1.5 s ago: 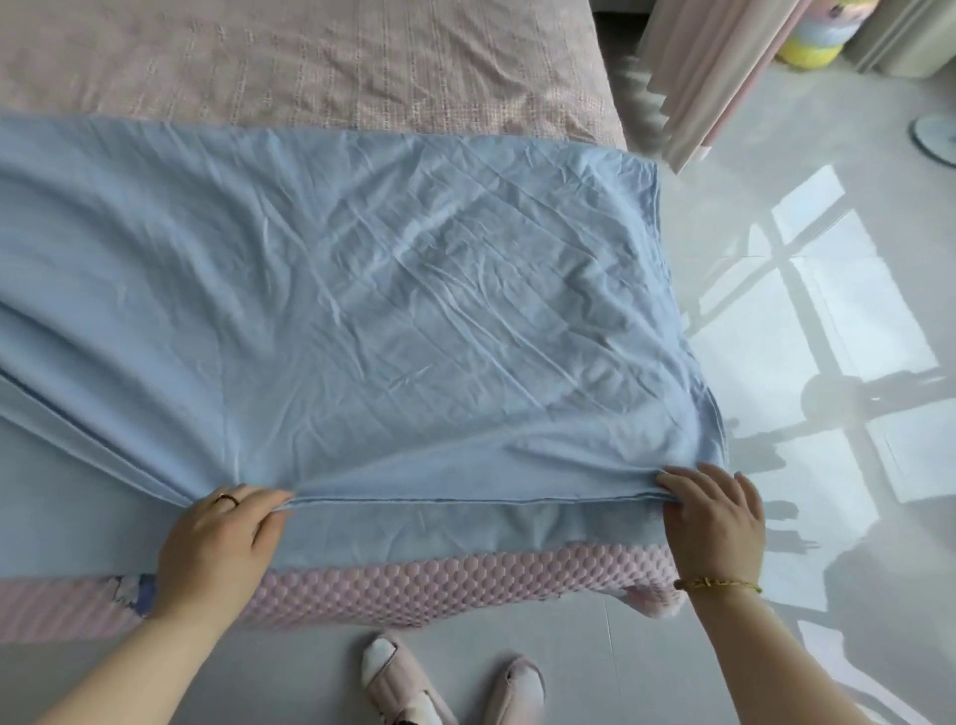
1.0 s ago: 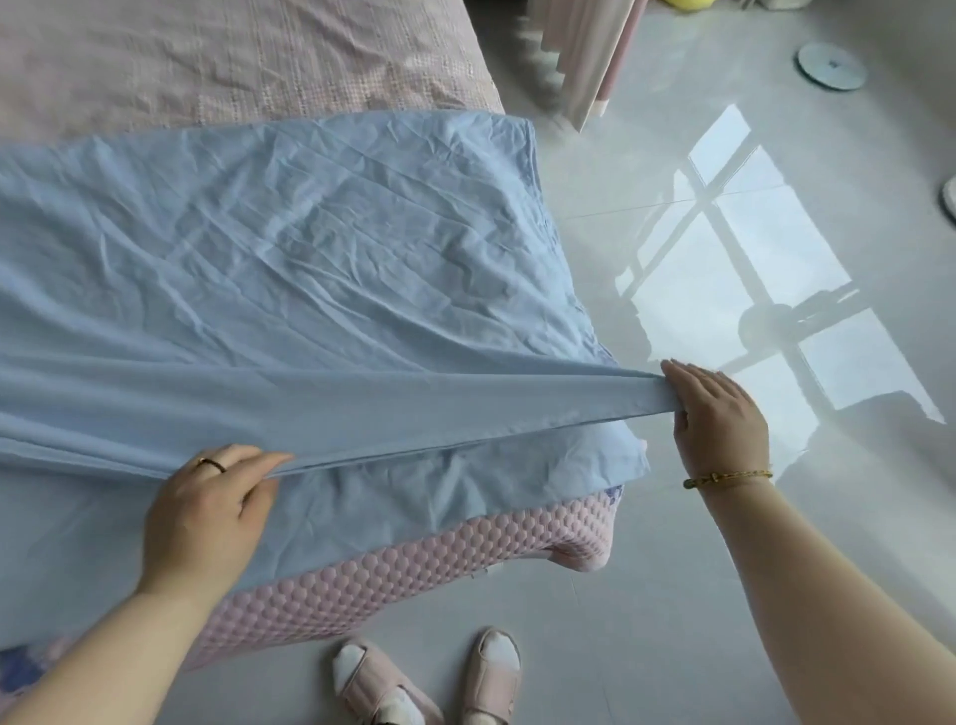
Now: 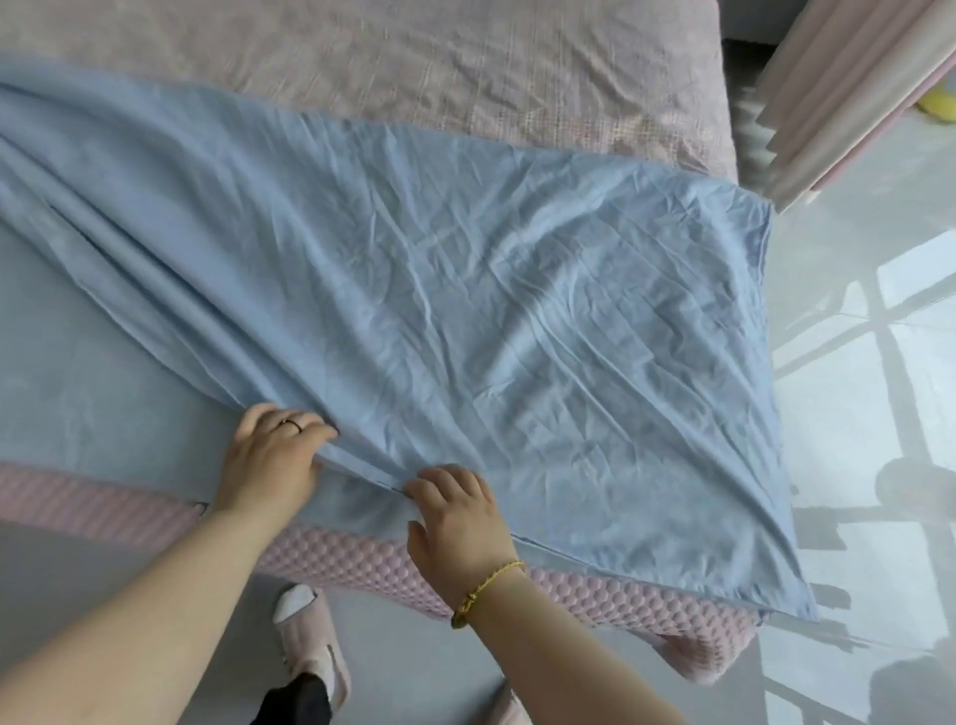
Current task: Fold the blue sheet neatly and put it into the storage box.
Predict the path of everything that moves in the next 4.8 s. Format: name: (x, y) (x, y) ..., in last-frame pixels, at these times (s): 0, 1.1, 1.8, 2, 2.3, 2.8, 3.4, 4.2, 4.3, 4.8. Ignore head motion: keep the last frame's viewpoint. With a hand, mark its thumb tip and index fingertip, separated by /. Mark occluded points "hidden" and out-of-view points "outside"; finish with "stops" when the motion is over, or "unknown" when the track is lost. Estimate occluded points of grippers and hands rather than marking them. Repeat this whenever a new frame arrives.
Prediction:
light blue bed sheet: (373, 329) (184, 282) (87, 270) (81, 268) (25, 252) outside outside outside stops
left hand: (303, 455)/(322, 439) (70, 311)/(78, 318) outside outside outside outside outside outside outside outside
right hand: (415, 523)/(398, 509) (231, 399)/(223, 402) (158, 481)/(146, 469) (114, 478)/(143, 477) (33, 423)/(57, 421) outside outside outside outside outside

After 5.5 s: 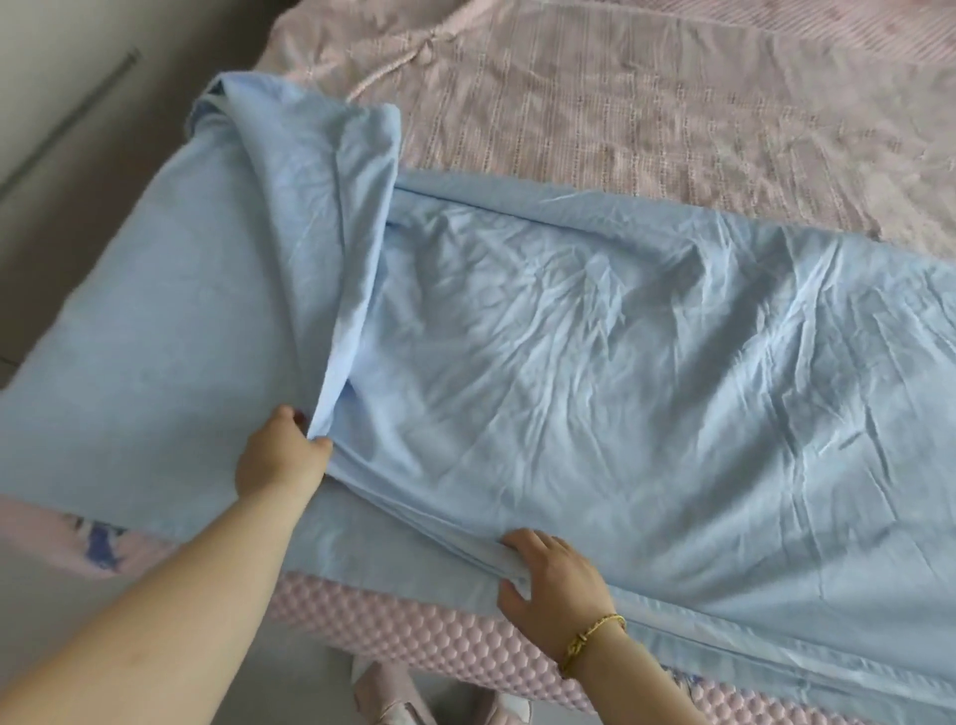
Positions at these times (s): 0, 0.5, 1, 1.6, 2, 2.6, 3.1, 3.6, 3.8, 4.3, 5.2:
light blue bed sheet: (553, 396) (341, 350) (225, 277) (242, 255) (203, 257) (157, 253) (133, 291) (224, 330) (224, 324) (112, 296) outside
left hand: (319, 436)/(302, 423) (104, 418)/(78, 356) (71, 363)/(90, 374) (217, 185)/(223, 181) (133, 124)/(145, 125) outside outside outside outside outside outside
right hand: (501, 588)/(488, 565) (307, 305)/(344, 299) (226, 237)/(207, 223) (121, 300)/(167, 299) (98, 312)/(126, 301) (219, 307)/(209, 303) (115, 412)/(79, 427) (126, 502)/(110, 516) (72, 520)/(83, 515) outside outside

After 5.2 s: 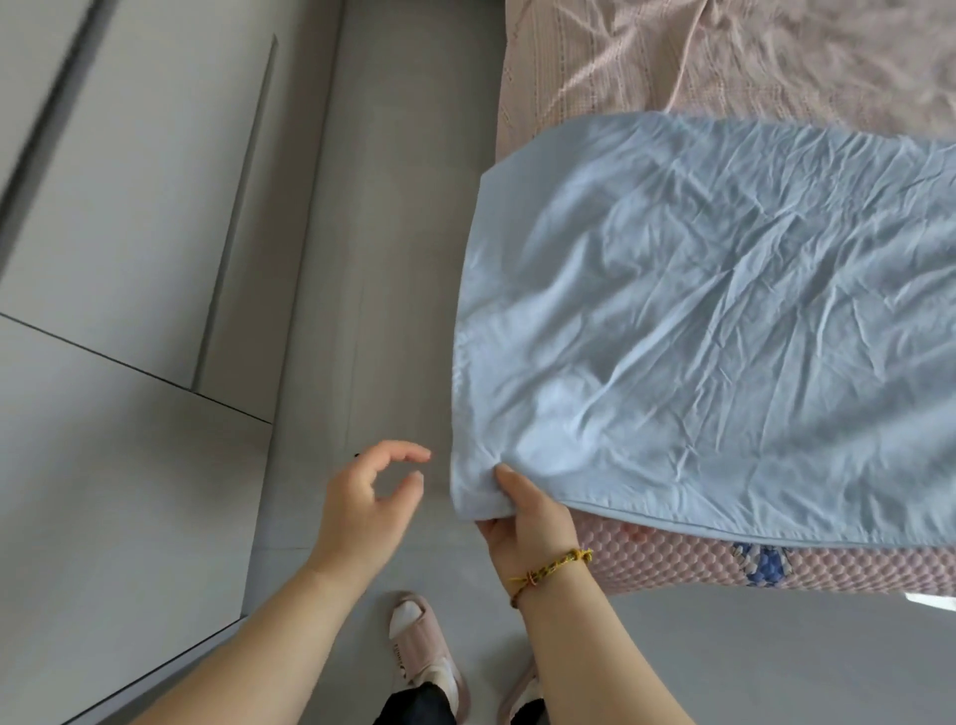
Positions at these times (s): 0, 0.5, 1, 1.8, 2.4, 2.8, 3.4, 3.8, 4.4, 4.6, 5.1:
light blue bed sheet: (710, 329) (896, 293) outside outside outside outside outside outside outside outside outside
left hand: (428, 458)/(434, 458) (557, 280)/(559, 295) (725, 268)/(778, 258) (598, 225)/(605, 237) outside outside outside outside outside outside outside
right hand: (484, 469)/(480, 459) (601, 425)/(592, 409) (727, 271)/(697, 285) (761, 280)/(773, 267) (723, 533)/(727, 512) (607, 539)/(605, 537) outside (742, 565)/(801, 556) (554, 564)/(563, 528) (684, 566)/(692, 531) (786, 620)/(785, 529)

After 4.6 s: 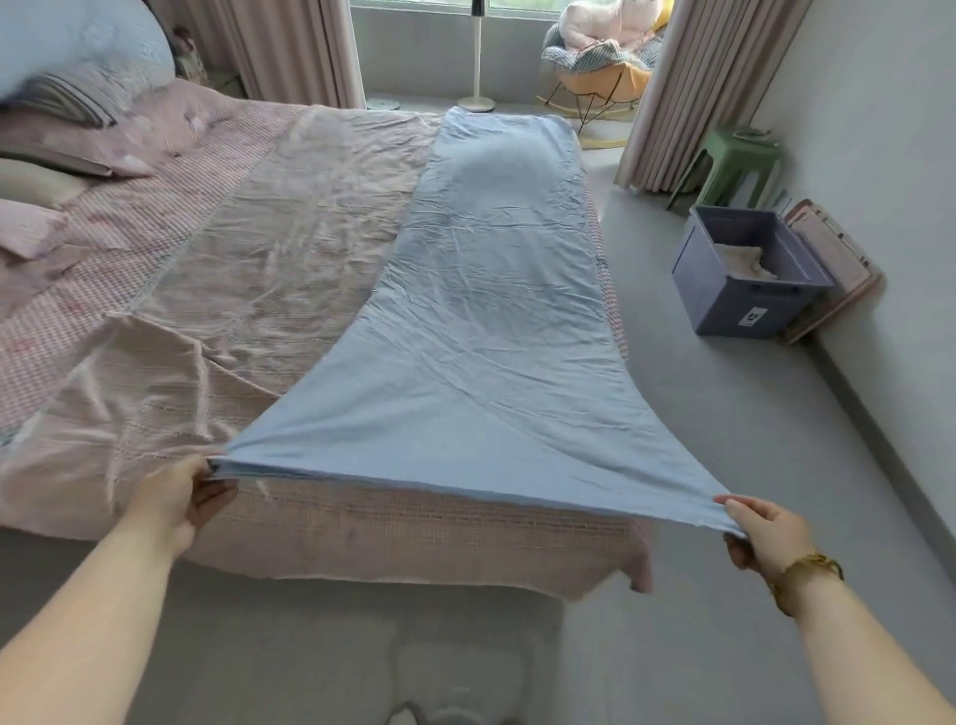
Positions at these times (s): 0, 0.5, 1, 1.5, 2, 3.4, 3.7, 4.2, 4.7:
light blue bed sheet: (485, 306) (511, 271) (486, 245) (494, 278) (491, 281) (514, 283) (503, 300) (503, 287) (489, 308)
left hand: (211, 463)/(222, 458) (259, 418)/(291, 412) (336, 294)/(347, 290) (360, 406)/(346, 418) (352, 399)/(330, 416) (474, 330)/(442, 352) (429, 334)/(405, 339) (445, 314)/(422, 321) (463, 412)/(443, 436)
right hand: (727, 507)/(710, 500) (721, 469)/(716, 474) (650, 319)/(640, 313) (611, 443)/(612, 457) (605, 437)/(641, 442) (553, 339)/(544, 336) (541, 349)/(534, 349) (556, 337)/(556, 326) (452, 321)/(453, 321)

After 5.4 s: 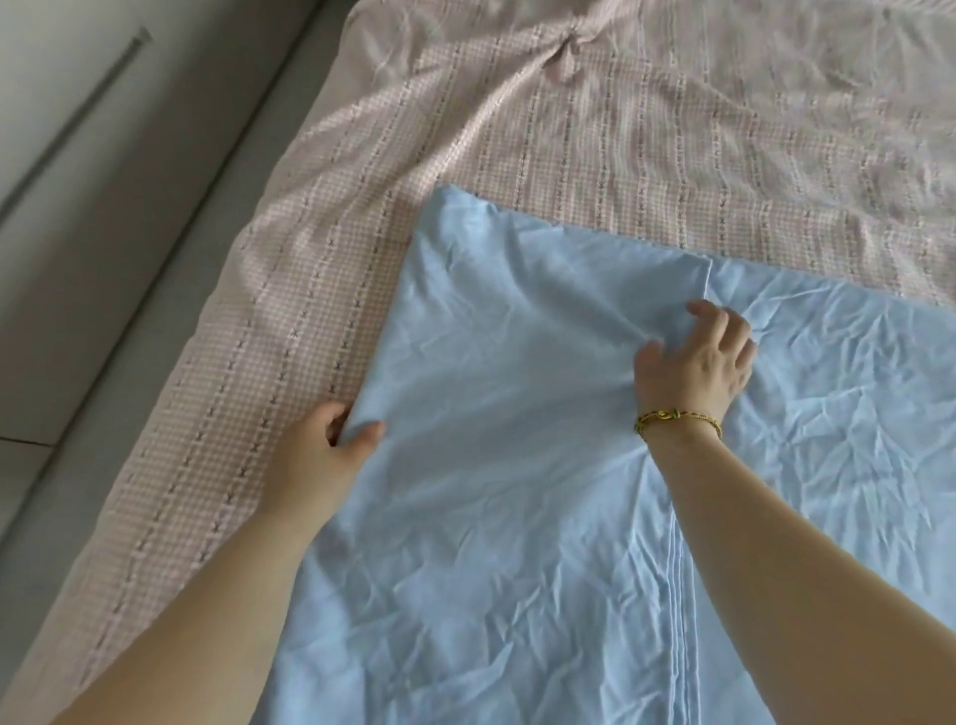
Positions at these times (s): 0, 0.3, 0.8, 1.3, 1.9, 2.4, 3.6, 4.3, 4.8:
light blue bed sheet: (627, 493) (605, 477) (663, 559) outside outside outside outside outside outside
left hand: (379, 418)/(372, 425) (363, 519)/(336, 543) (463, 646)/(441, 600) outside outside outside/(721, 624) (801, 607)/(735, 535) (803, 557)/(734, 492) outside/(682, 692)
right hand: (661, 341)/(690, 304) (383, 291)/(448, 267) (532, 242)/(527, 249) outside outside outside outside outside outside

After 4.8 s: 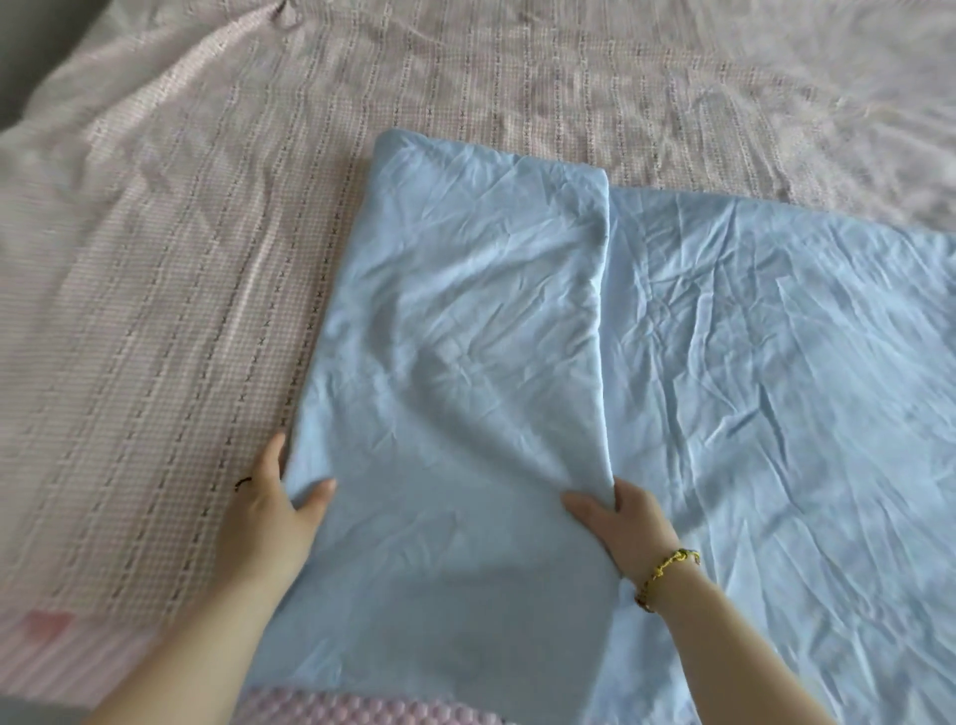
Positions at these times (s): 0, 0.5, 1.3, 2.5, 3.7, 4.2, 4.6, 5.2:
light blue bed sheet: (612, 448) (602, 459) (486, 455) (888, 469) (946, 499) outside outside (847, 407)
left hand: (330, 484)/(280, 440) (300, 543)/(291, 551) (244, 570)/(256, 592) (753, 479)/(696, 440) (674, 523)/(611, 475) (695, 593)/(626, 576) (769, 579)/(686, 513) (770, 434)/(692, 439)
right hand: (557, 497)/(565, 508) (518, 423)/(537, 380) (426, 270)/(423, 248) (906, 328)/(881, 348) (891, 495)/(890, 509) (938, 596)/(942, 592) (952, 488)/(952, 517) (859, 240)/(843, 248)

